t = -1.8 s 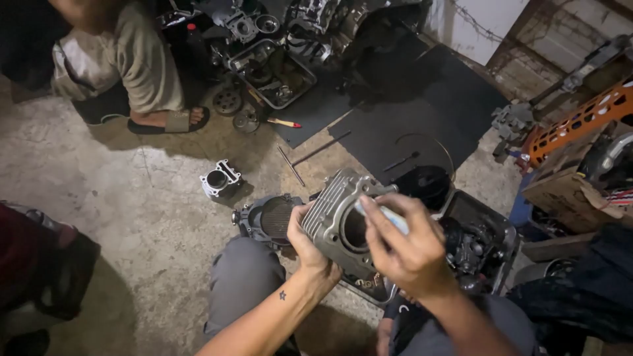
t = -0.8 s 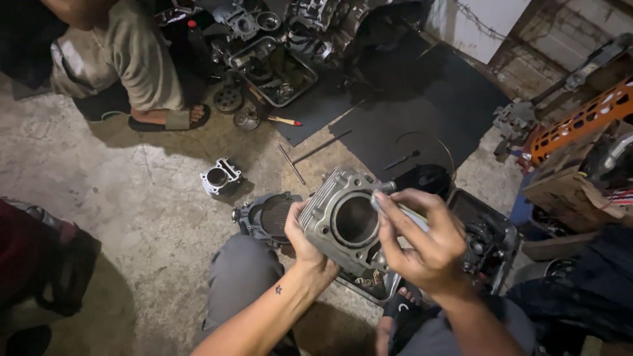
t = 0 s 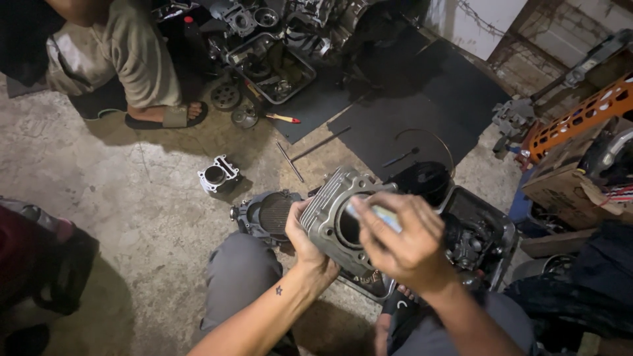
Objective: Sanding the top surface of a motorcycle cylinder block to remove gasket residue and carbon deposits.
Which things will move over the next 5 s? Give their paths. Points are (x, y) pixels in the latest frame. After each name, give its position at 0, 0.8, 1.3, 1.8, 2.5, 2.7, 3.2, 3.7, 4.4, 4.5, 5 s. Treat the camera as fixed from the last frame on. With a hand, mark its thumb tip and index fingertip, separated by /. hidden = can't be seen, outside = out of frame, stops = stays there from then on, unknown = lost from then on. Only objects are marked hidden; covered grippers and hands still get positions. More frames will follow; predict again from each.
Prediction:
grey finned motorcycle cylinder block: (346, 222) (345, 221) (343, 221) (343, 221) (347, 220) (346, 220) (343, 221) (344, 222) (349, 231) (350, 232) (353, 236)
small pale blue sanding block: (381, 216) (375, 222) (375, 222) (377, 218) (406, 206) (387, 214) (372, 224) (370, 235) (425, 203) (422, 204) (424, 195)
left hand: (309, 198)/(323, 201) (303, 198)/(316, 199) (301, 206)/(313, 206) (299, 205)/(313, 205) (301, 194)/(317, 193) (300, 197)/(314, 195) (303, 206)/(317, 205) (303, 206)/(320, 207) (306, 206)/(319, 202) (310, 206)/(321, 201) (321, 212)/(322, 205)
right hand: (366, 213)/(356, 204) (361, 220)/(354, 215) (358, 222)/(349, 207) (362, 219)/(352, 204) (388, 207)/(380, 197) (369, 213)/(359, 203) (356, 228)/(349, 210) (352, 235)/(344, 219) (389, 219)/(413, 157) (381, 225)/(407, 156) (380, 220)/(411, 154)

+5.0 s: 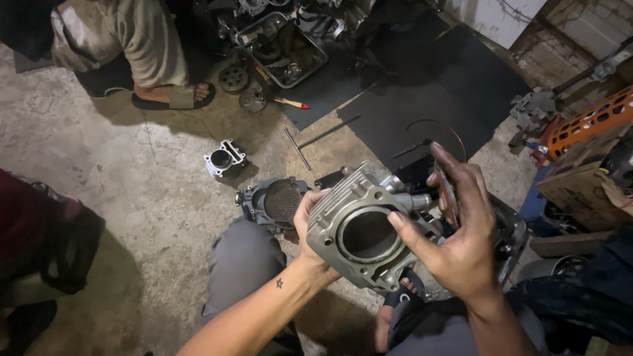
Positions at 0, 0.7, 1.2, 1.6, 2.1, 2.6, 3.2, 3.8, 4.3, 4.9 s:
grey finned motorcycle cylinder block: (364, 229) (368, 230) (363, 225) (364, 226) (367, 228) (366, 229) (365, 230) (367, 229) (367, 227) (378, 226)
small pale blue sanding block: (446, 193) (429, 196) (385, 225) (392, 217) (391, 220) (392, 221) (385, 232) (399, 219) (401, 215) (426, 193)
left hand: (332, 202)/(333, 196) (326, 199)/(340, 198) (323, 193)/(341, 200) (325, 192)/(340, 203) (330, 194)/(343, 205) (330, 193)/(350, 199) (330, 195)/(358, 198) (333, 195)/(350, 203) (332, 192)/(351, 200) (341, 186)/(356, 196)
right hand: (396, 216)/(436, 148) (361, 230)/(430, 157) (383, 235)/(374, 205) (384, 229)/(374, 208) (380, 231)/(370, 212) (380, 226)/(370, 214) (370, 241)/(359, 227) (386, 226)/(375, 209) (387, 221)/(378, 203) (383, 221)/(394, 178)

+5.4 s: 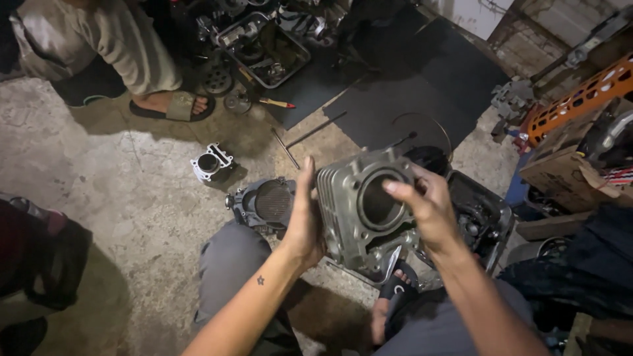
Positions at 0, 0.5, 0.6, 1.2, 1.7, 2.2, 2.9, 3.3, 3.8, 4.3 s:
small pale blue sanding block: hidden hidden hidden (406, 205) (412, 205) (415, 201) (414, 210) (417, 210) (412, 195) (427, 199)
left hand: (313, 152)/(354, 173) (299, 169)/(347, 171) (297, 168)/(345, 169) (320, 183)/(354, 180) (328, 189)/(361, 183) (328, 186)/(359, 183) (335, 188)/(355, 184) (336, 187)/(356, 182) (336, 186)/(358, 194) (334, 184)/(360, 192)
right hand: (383, 182)/(380, 170) (416, 168)/(393, 191) (428, 166)/(423, 152) (389, 209)/(387, 188) (388, 208)/(385, 190) (393, 202)/(389, 187) (386, 207)/(383, 194) (391, 207)/(388, 195) (409, 202)/(405, 184) (406, 205)/(414, 179)

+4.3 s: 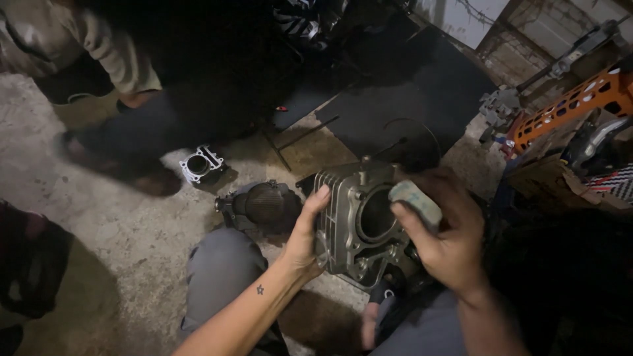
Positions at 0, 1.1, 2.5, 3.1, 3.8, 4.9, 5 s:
small pale blue sanding block: (416, 205) (400, 221) (415, 205) (381, 200) (376, 205) (379, 200) (378, 199)
left hand: (323, 191)/(350, 197) (321, 189)/(343, 187) (326, 189)/(341, 185) (327, 187)/(337, 178) (321, 186)/(350, 193) stops
right hand: (395, 210)/(402, 185) (382, 212)/(387, 205) (389, 193)/(391, 188) (386, 194)/(373, 191) (382, 209)/(368, 196) (398, 198)/(376, 190) (392, 200)/(375, 189)

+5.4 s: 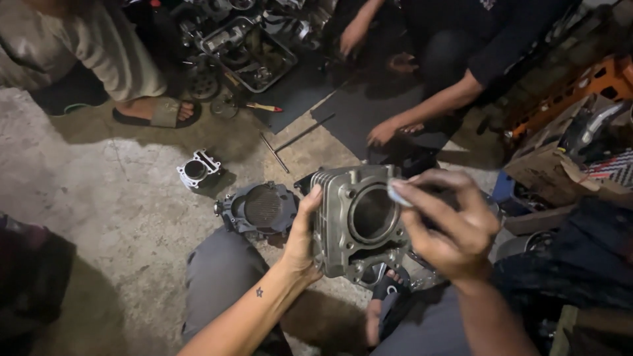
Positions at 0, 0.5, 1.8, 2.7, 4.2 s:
small pale blue sanding block: (401, 195) (397, 215) (395, 208) (398, 199) (386, 216)
right hand: (402, 195)/(400, 183) (373, 212)/(370, 201) (379, 204)/(371, 191) (381, 209)/(372, 190) (365, 217)/(360, 204)

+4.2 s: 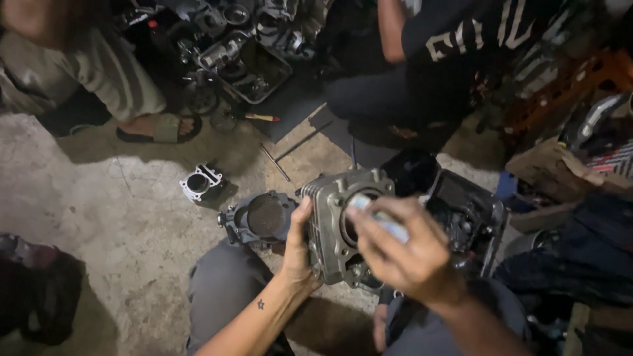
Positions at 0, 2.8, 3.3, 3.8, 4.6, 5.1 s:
grey finned motorcycle cylinder block: (348, 226) (352, 205) (350, 218) (349, 221) (354, 220) (354, 239)
left hand: (307, 203)/(341, 194) (288, 198)/(310, 174) (296, 197)/(325, 181) (295, 191)/(332, 184) (298, 186)/(337, 179) (297, 187)/(335, 183)

